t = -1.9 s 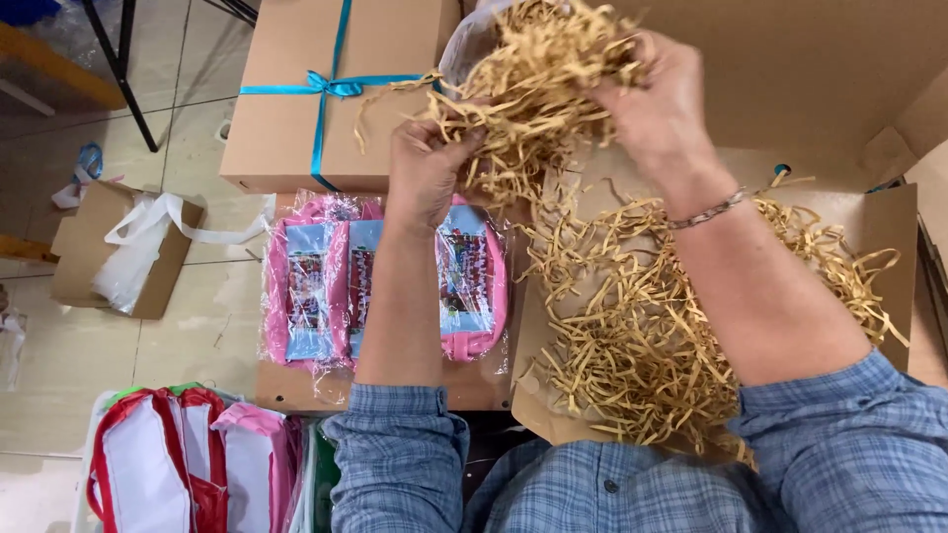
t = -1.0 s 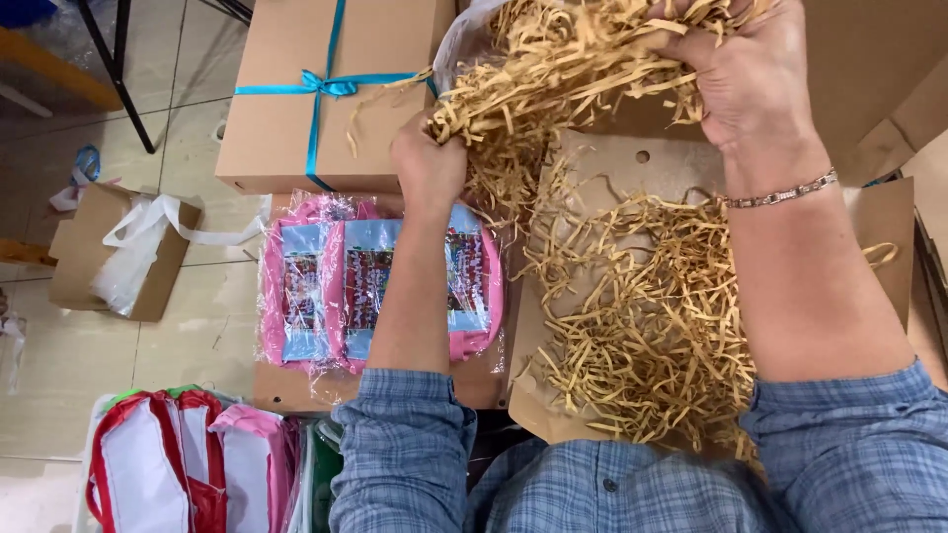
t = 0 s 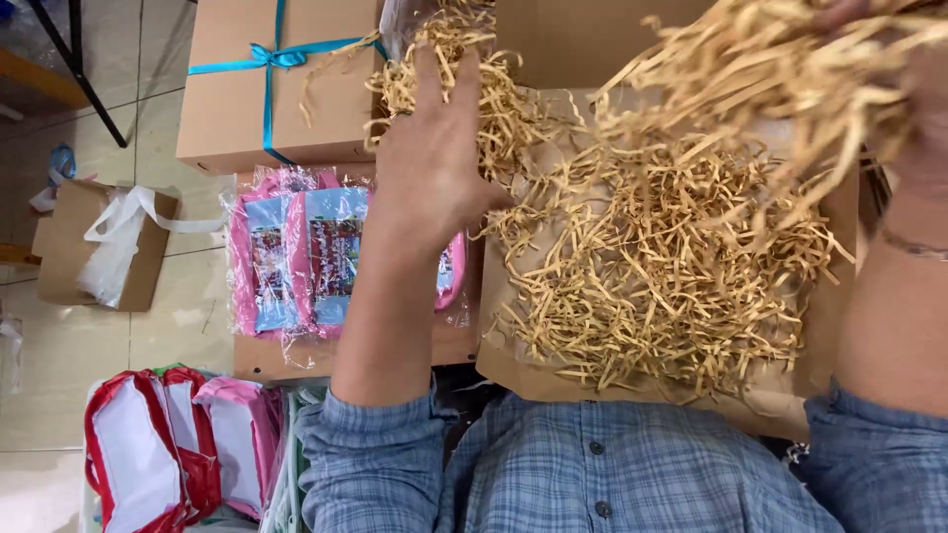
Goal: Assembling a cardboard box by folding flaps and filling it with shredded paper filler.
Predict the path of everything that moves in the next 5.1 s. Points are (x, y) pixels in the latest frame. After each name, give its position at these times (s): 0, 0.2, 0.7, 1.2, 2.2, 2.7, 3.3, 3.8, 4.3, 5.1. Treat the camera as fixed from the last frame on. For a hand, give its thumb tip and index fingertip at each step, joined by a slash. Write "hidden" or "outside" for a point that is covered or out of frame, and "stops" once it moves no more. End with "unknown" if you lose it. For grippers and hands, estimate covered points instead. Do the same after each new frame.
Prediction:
clump of shredded paper: (456, 96) (456, 96) (456, 96) (441, 133) (417, 15) (435, 20) (442, 19) (448, 33) (474, 85) (489, 62)
left hand: (508, 215)/(466, 50) (635, 284)/(574, 39) (505, 229)/(523, 228) (411, 195)/(407, 155) (356, 29)/outside (374, 35)/(360, 5) (473, 93)/(434, 42) (423, 76)/(422, 46) (450, 148)/(447, 126) (517, 144)/(459, 40)

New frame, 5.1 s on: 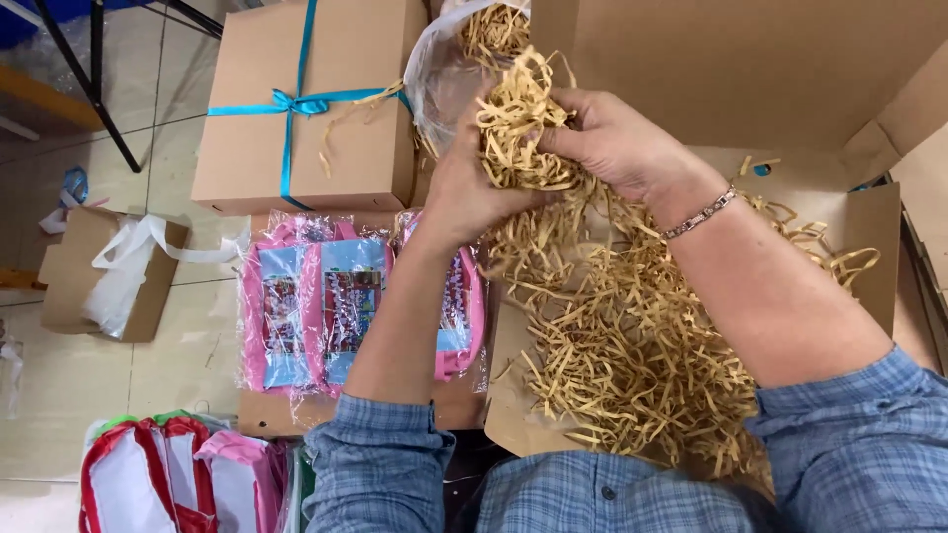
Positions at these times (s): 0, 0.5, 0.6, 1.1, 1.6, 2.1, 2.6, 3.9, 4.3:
clump of shredded paper: (521, 130) (444, 109) (418, 96) (391, 15) (467, 82) (454, 66) (468, 85) (456, 92) (460, 66)
left hand: (544, 204)/(485, 94) (440, 140)/(406, 114) (421, 125)/(374, 96) (399, 9)/outside (509, 115)/(449, 75) (459, 82)/(457, 76) (537, 177)/(546, 131) (453, 183)/(450, 156) (440, 119)/(432, 76)
right hand: (532, 142)/(522, 114) (558, 235)/(565, 240) (573, 246)/(584, 253) (595, 319)/(604, 297) (600, 315)/(604, 286) (601, 316)/(606, 288) (619, 316)/(620, 299) (721, 360)/(722, 323) (715, 356)/(712, 311)

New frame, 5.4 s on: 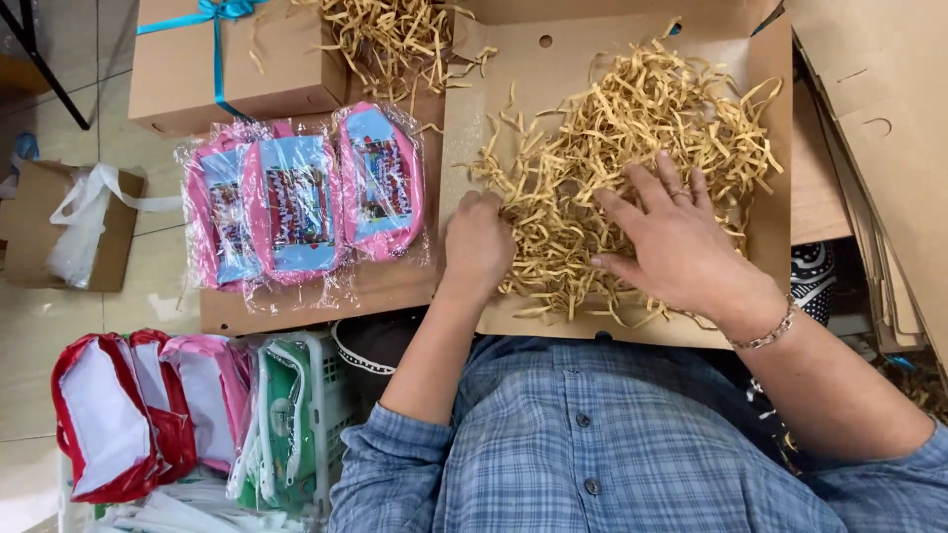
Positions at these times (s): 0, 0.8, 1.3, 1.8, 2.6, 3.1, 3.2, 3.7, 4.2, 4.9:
loose layer of shredded paper filler: (619, 185) (618, 192) (616, 204) (615, 209) (605, 153) (609, 138) (608, 143) (605, 160) (605, 161) (612, 139)
left hand: (501, 222)/(497, 214) (561, 221)/(570, 179) (551, 188)/(565, 157) (573, 180)/(562, 126) (540, 204)/(563, 132) (584, 169)/(580, 146) (575, 165)/(567, 152) (587, 225)/(579, 167) (586, 151)/(586, 120) (577, 223)/(570, 168)
right hand: (595, 259)/(604, 197) (630, 240)/(626, 201) (596, 200)/(586, 156) (657, 146)/(665, 100) (633, 203)/(628, 131) (611, 224)/(598, 203) (606, 239)/(596, 224) (568, 130)/(552, 124) (652, 61)/(635, 54) (669, 195)/(664, 167)

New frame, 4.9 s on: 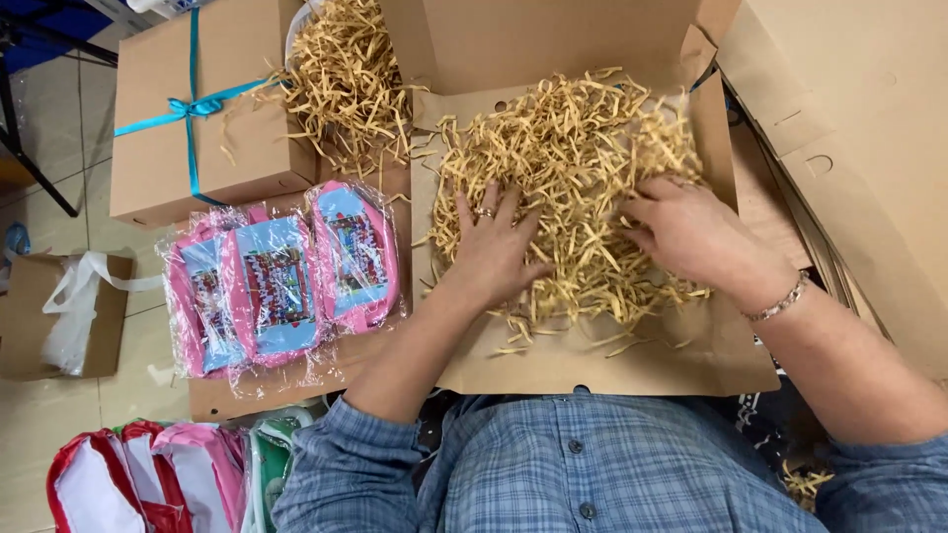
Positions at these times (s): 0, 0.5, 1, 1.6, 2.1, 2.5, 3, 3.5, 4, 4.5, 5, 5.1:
open brown cardboard box: (566, 151) (566, 151) (566, 151) (566, 151) (568, 158) (550, 155) (539, 154) (549, 157) (543, 150) (532, 156) stops
loose layer of shredded paper filler: (563, 200) (566, 182) (558, 172) (561, 179) (535, 179) stops
left hand: (549, 269)/(537, 218) (539, 298)/(541, 272) (532, 287)/(536, 273) (534, 300)/(541, 271) (563, 325)/(556, 304) (677, 417)/(661, 355) (649, 348)/(655, 340) (644, 337)/(627, 321) (678, 421)/(669, 353) (646, 326)/(682, 299) (627, 312)/(637, 306) (599, 286)/(595, 298)
right hand: (632, 236)/(624, 210) (627, 293)/(628, 277) (627, 286)/(612, 269) (647, 277)/(619, 258) (742, 291)/(757, 256) (715, 256)/(707, 248) (666, 225)/(651, 229) (673, 262)/(678, 249) (706, 311)/(714, 328) (733, 250)/(727, 187) (694, 265)/(690, 245) (714, 261)/(701, 254)

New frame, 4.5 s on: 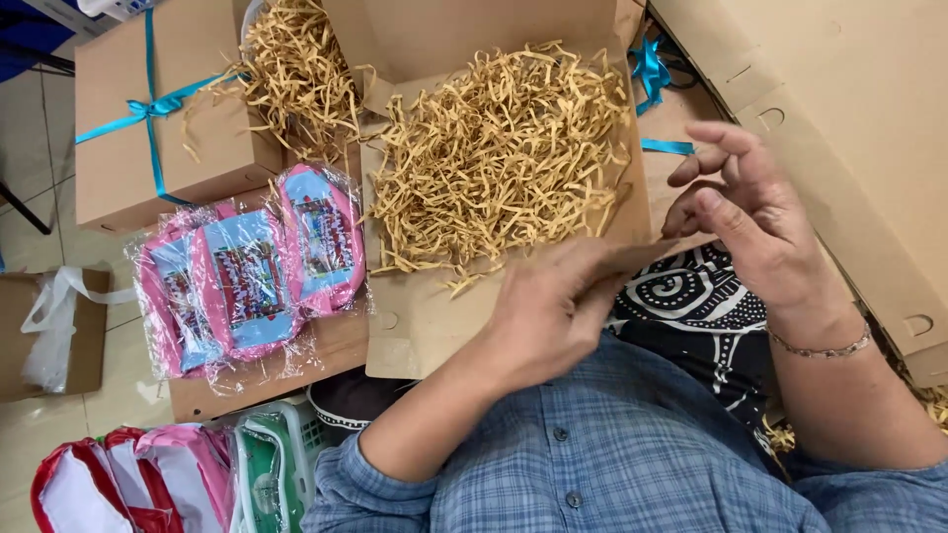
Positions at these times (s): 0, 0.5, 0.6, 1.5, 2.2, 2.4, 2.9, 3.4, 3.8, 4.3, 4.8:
open brown cardboard box: (493, 126) (488, 126) (491, 126) (495, 112) (499, 111) (501, 108) (494, 108) (495, 110) (499, 107) (507, 100) (499, 104)
left hand: (613, 284)/(645, 253) (593, 271)/(602, 264) (566, 248)/(563, 262) (596, 250)/(589, 246) (618, 265)/(607, 269) (601, 269)/(594, 269) (609, 264)/(581, 291) (589, 250)/(580, 278) (638, 248)/(617, 272) (644, 264)/(628, 274) (622, 245)/(619, 264)
right hand: (697, 203)/(687, 141) (662, 222)/(654, 202) (681, 217)/(666, 210) (625, 210)/(632, 176) (658, 236)/(658, 255) (661, 243)/(657, 249) (652, 234)/(648, 233) (634, 232)/(641, 242) (694, 226)/(699, 240) (667, 248)/(667, 257) (654, 260)/(653, 265)

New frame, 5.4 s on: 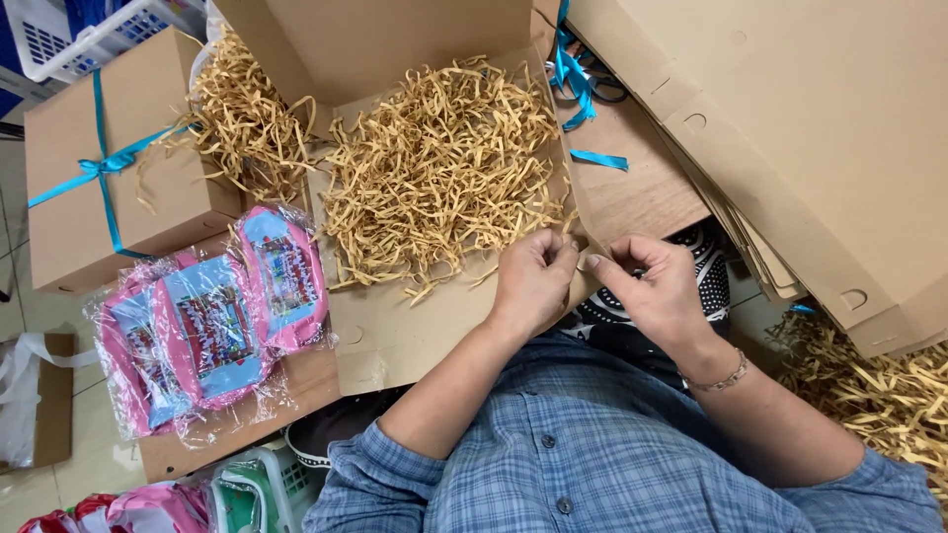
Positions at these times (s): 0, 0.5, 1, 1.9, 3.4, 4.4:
open brown cardboard box: (432, 130) (431, 132) (430, 133) (431, 135) (430, 149) (447, 157)
left hand: (569, 247)/(570, 262) (562, 253)/(561, 262) (564, 255)/(566, 265) (568, 265)/(575, 246) (499, 270)/(496, 247) (392, 345)/(357, 314)
right hand: (590, 264)/(596, 273) (571, 261)/(588, 270) (571, 268)/(585, 277) (552, 290)/(581, 271) (611, 218)/(618, 205) (480, 291)/(466, 249)

